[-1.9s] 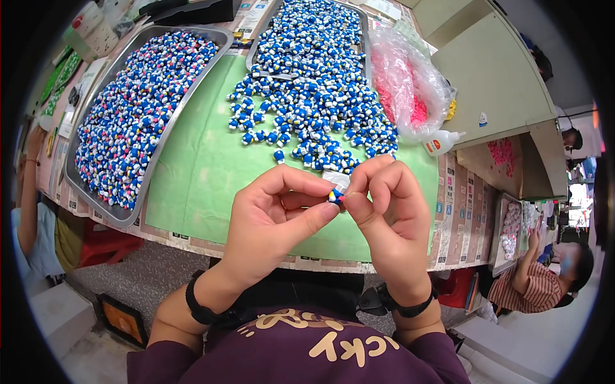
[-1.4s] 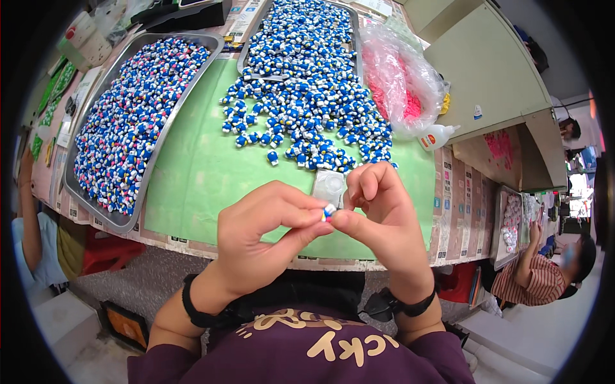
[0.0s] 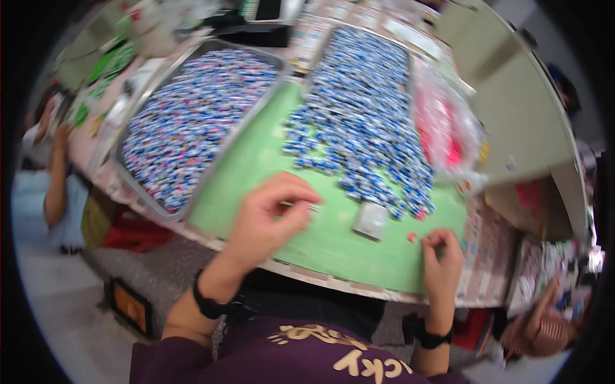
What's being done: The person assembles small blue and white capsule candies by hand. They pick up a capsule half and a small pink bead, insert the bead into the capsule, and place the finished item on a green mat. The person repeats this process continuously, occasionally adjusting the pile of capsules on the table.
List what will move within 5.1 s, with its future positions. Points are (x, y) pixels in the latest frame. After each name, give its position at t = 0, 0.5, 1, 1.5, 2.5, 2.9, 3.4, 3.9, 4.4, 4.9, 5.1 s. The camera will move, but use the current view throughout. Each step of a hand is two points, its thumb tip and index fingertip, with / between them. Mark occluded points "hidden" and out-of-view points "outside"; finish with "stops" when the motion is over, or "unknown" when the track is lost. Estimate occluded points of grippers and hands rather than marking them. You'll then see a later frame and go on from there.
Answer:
blue and white capsule: (313, 207) (320, 213) (326, 219) (333, 224) (321, 217) hidden hidden hidden hidden hidden hidden
blue and white capsule: hidden hidden hidden hidden hidden hidden (331, 188) (331, 200) (330, 213) (329, 228) (343, 224)
small pink bead: hidden hidden hidden hidden hidden hidden hidden hidden (379, 262) (381, 212) (385, 212)
left hand: (305, 206)/(316, 200) (372, 264)/(373, 264) (361, 260)/(371, 252) (327, 234)/(335, 215) (311, 224)/(314, 220) (273, 160)/(270, 143) (327, 192)/(327, 184) (372, 265)/(380, 261) (364, 261)/(375, 255) (327, 236)/(337, 222) (336, 235)/(343, 216)
right hand: (428, 243)/(434, 242) (383, 263)/(400, 269) (383, 253)/(406, 254) (393, 212)/(405, 214) (384, 241)/(412, 241) (434, 243)/(439, 241) (411, 243)/(417, 243) (391, 266)/(403, 275) (386, 259)/(410, 261) (395, 211)/(397, 208) (396, 211)/(407, 213)

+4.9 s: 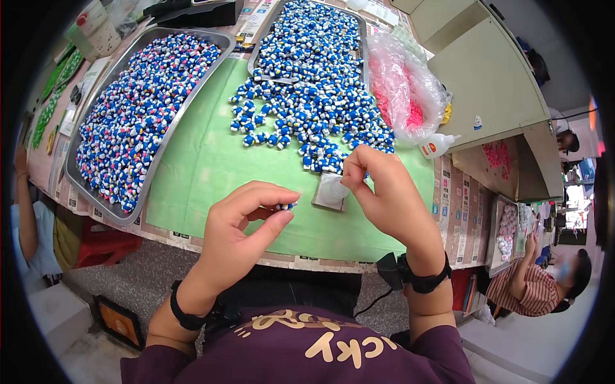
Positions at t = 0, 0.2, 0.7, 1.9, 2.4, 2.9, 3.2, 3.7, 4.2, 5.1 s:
blue and white capsule: (286, 205) (300, 200) (327, 200) hidden hidden hidden hidden hidden hidden hidden
blue and white capsule: hidden hidden hidden hidden hidden hidden (305, 207) (306, 198) (331, 203) hidden
small pink bead: (341, 181) (344, 181) (333, 203) hidden hidden hidden hidden hidden hidden hidden
small pink bead: hidden hidden hidden hidden hidden (343, 236) (350, 184) (348, 182) (335, 207) hidden
left hand: (285, 215)/(293, 198) (294, 212)/(299, 190) (322, 215)/(319, 190) (295, 171)/(301, 162) (342, 239)/(350, 236) (333, 243)/(337, 233) (312, 217)/(324, 196) (302, 209)/(300, 185) (328, 222)/(324, 201) (242, 142)/(240, 129)
right hand: (357, 179)/(357, 176) (356, 179)/(369, 179) (340, 204)/(373, 219) (385, 209)/(391, 206) (363, 238)/(384, 248) (348, 236)/(378, 237) (358, 188)/(377, 194) (355, 184)/(378, 192) (339, 209)/(368, 227) (389, 190)/(394, 185)

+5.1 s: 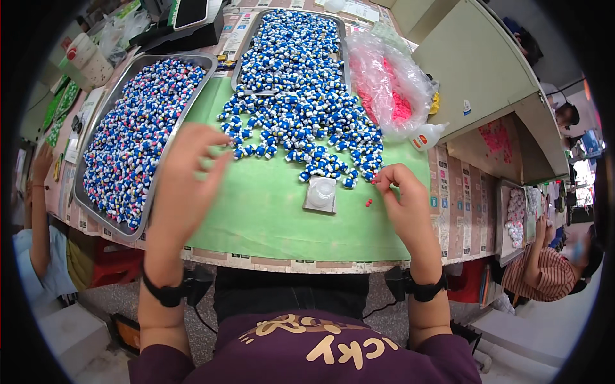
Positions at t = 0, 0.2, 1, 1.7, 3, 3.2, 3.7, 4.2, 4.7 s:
blue and white capsule: hidden hidden (257, 180) hidden (285, 206) (285, 205) (308, 202) (263, 211) hidden
small pink bead: hidden hidden hidden hidden (329, 187) (325, 192) (313, 207) hidden hidden
left hand: (229, 157)/(225, 145) (288, 170)/(300, 158) (257, 187)/(261, 168) (327, 239)/(334, 235) (282, 216)/(288, 197) (278, 216)/(282, 196) (301, 217)/(295, 191) (260, 221)/(252, 217) (196, 155)/(194, 140)
right hand: (383, 188)/(386, 182) (376, 190)/(379, 183) (370, 194)/(374, 189) (348, 238)/(362, 246) (351, 186)/(346, 185) (350, 183)/(342, 184) (320, 208)/(342, 218) (349, 207)/(377, 201) (376, 207)/(378, 204)

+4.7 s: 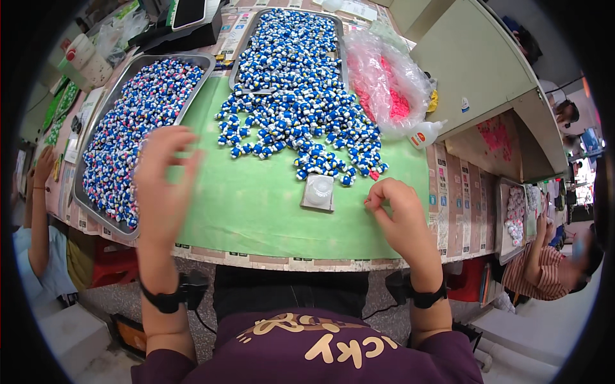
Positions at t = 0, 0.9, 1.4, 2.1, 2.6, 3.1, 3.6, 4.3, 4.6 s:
blue and white capsule: hidden (271, 190) (271, 195) (269, 202) (281, 199) (300, 197) (304, 216) hidden hidden
small pink bead: hidden (365, 207) (337, 237) hidden hidden (317, 203) (300, 222) hidden hidden
left hand: (195, 153)/(194, 138) (272, 182)/(282, 175) (329, 244)/(333, 240) (268, 213)/(274, 193) (279, 212)/(280, 188) (299, 213)/(293, 188) (293, 224)/(292, 216) (234, 163)/(237, 148) (227, 161)/(229, 150)
right hand: (375, 205)/(378, 202) (373, 213)/(381, 212) (345, 240)/(364, 240) (350, 180)/(341, 179) (355, 185)/(344, 184) (334, 205)/(334, 198) (316, 209)/(343, 205) (397, 202)/(399, 196) (382, 208)/(383, 204)

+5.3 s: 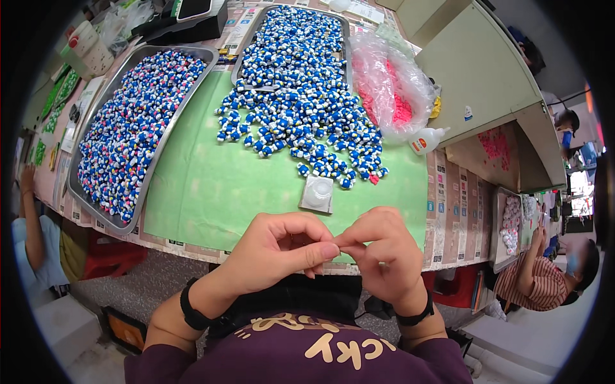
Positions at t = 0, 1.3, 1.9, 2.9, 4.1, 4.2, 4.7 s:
blue and white capsule: hidden (277, 206) (293, 197) (126, 168) hidden hidden hidden
small pink bead: hidden hidden hidden hidden hidden (342, 233) (330, 241)
left hand: (327, 247)/(331, 251) (271, 214)/(278, 194) (288, 209)/(290, 185) (125, 173)/(119, 171) (290, 215)/(297, 202) (319, 236)/(326, 228) (320, 243)/(320, 236)
right hand: (346, 253)/(359, 256) (345, 175)/(338, 174) (350, 184)/(350, 183) (397, 183)/(411, 185) (369, 220)/(381, 218) (352, 236)/(368, 236) (334, 243)/(361, 241)

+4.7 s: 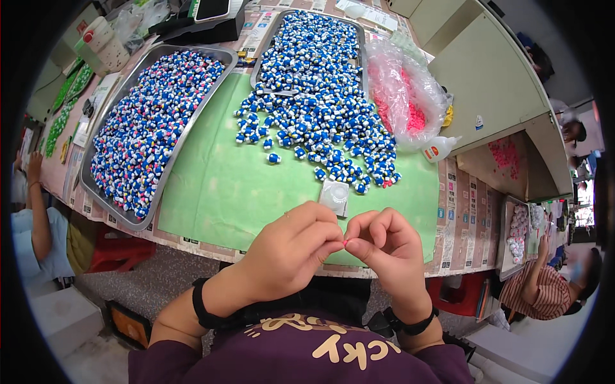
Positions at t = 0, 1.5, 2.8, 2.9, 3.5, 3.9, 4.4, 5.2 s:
blue and white capsule: (274, 158) (274, 158) (269, 164) (271, 167) (272, 181) (273, 191) (275, 205) (323, 209)
small pink bead: (345, 243) (320, 217) hidden hidden hidden hidden hidden hidden
left hand: (336, 245)/(336, 238) (319, 229)/(315, 216) (265, 167)/(272, 160) (265, 168)/(273, 161) (339, 236)/(345, 236) (329, 232)/(339, 225) (274, 214)/(278, 194) (320, 226)/(318, 215)
right hand: (349, 245)/(375, 244) (329, 219)/(358, 227) (393, 195)/(398, 191) (394, 196)/(399, 192) (350, 243)/(371, 241) (362, 232)/(366, 231) (365, 187)/(354, 187) (331, 217)/(357, 221)

